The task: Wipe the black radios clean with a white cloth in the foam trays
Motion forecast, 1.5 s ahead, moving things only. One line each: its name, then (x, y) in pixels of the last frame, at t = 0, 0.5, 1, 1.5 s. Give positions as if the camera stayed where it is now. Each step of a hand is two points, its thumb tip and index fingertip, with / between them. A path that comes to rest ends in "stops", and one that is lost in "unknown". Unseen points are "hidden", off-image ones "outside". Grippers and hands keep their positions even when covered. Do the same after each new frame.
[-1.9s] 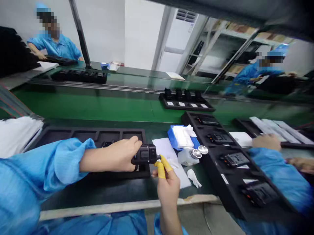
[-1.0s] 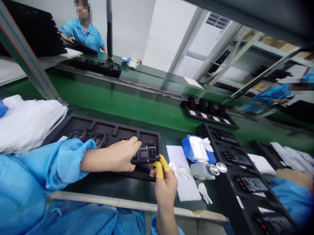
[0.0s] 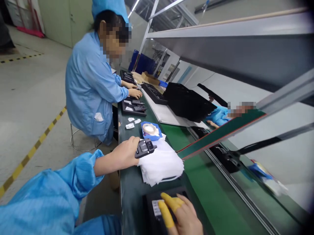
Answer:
black radio: (143, 148) (130, 138) (127, 137) (126, 135)
left hand: (137, 157)/(140, 145) (121, 145)/(127, 138) (122, 143)/(126, 135) (125, 143)/(125, 135)

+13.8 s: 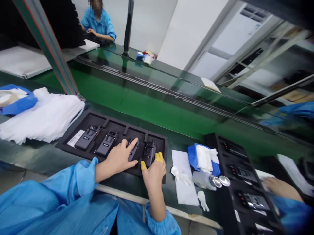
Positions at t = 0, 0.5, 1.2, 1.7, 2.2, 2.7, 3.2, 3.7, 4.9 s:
black radio: (149, 153) (149, 153) (146, 153) (136, 146) (139, 152) (153, 150) (150, 152) (140, 153) (156, 142)
black radio: (132, 149) (129, 145) (125, 144) (127, 145) (128, 151) (125, 142) (131, 144) (131, 146) (137, 135)
left hand: (133, 159)/(134, 139) (129, 152)/(123, 131) (128, 159)/(129, 140) (130, 155)/(131, 140) (132, 158)/(133, 145) (125, 140)/(130, 138) (136, 158)/(129, 131) (137, 161)/(129, 133) (129, 135)/(131, 126)
right hand: (146, 162)/(156, 155) (146, 157)/(153, 153) (146, 157)/(153, 146) (129, 155)/(140, 142) (138, 160)/(145, 147) (160, 150)/(155, 146) (152, 150)/(147, 152) (144, 149)/(138, 153) (156, 144)/(162, 137)

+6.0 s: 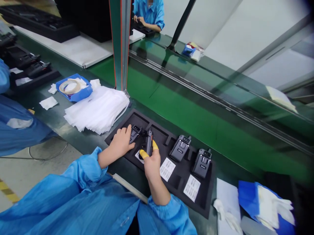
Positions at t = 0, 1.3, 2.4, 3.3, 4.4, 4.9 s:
black radio: (148, 144) (173, 155) (171, 155) (169, 155) (176, 161) (183, 162)
black radio: (132, 134) (155, 147) (162, 149) (162, 150) (149, 143) (145, 148)
left hand: (133, 143)/(131, 126) (158, 161)/(150, 131) (168, 165)/(155, 133) (165, 165)/(157, 134) (157, 163)/(145, 129) (147, 146)/(148, 134)
right hand: (143, 150)/(152, 139) (165, 164)/(178, 150) (167, 165)/(178, 150) (166, 165)/(175, 151) (168, 167)/(180, 153) (189, 162)/(179, 161)

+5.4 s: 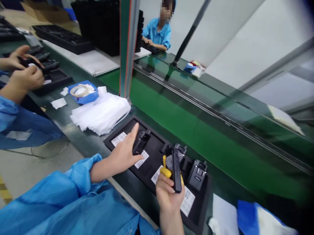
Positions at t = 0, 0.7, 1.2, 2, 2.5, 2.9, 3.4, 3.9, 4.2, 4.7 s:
black radio: (176, 170) (166, 170) (164, 162) (163, 166) (164, 169) (162, 171) (163, 172) (163, 172) (164, 172) (164, 176)
black radio: (140, 143) (137, 127) (141, 126) stops
left hand: (142, 157)/(136, 123) (141, 130)/(139, 114) (155, 150)/(155, 133) (157, 181)/(164, 157) (157, 178)/(164, 159) (156, 178)/(168, 164) (158, 179)/(169, 165) (157, 182)/(169, 165) (159, 181)/(169, 164) (160, 181)/(171, 166)
right hand: (175, 172)/(173, 171) (170, 174)/(173, 162) (158, 166)/(176, 158) (164, 167)/(170, 155) (166, 166)/(169, 155) (165, 166)/(168, 156) (165, 166)/(168, 158) (165, 167)/(169, 158) (165, 167)/(170, 158) (166, 168)/(171, 160)

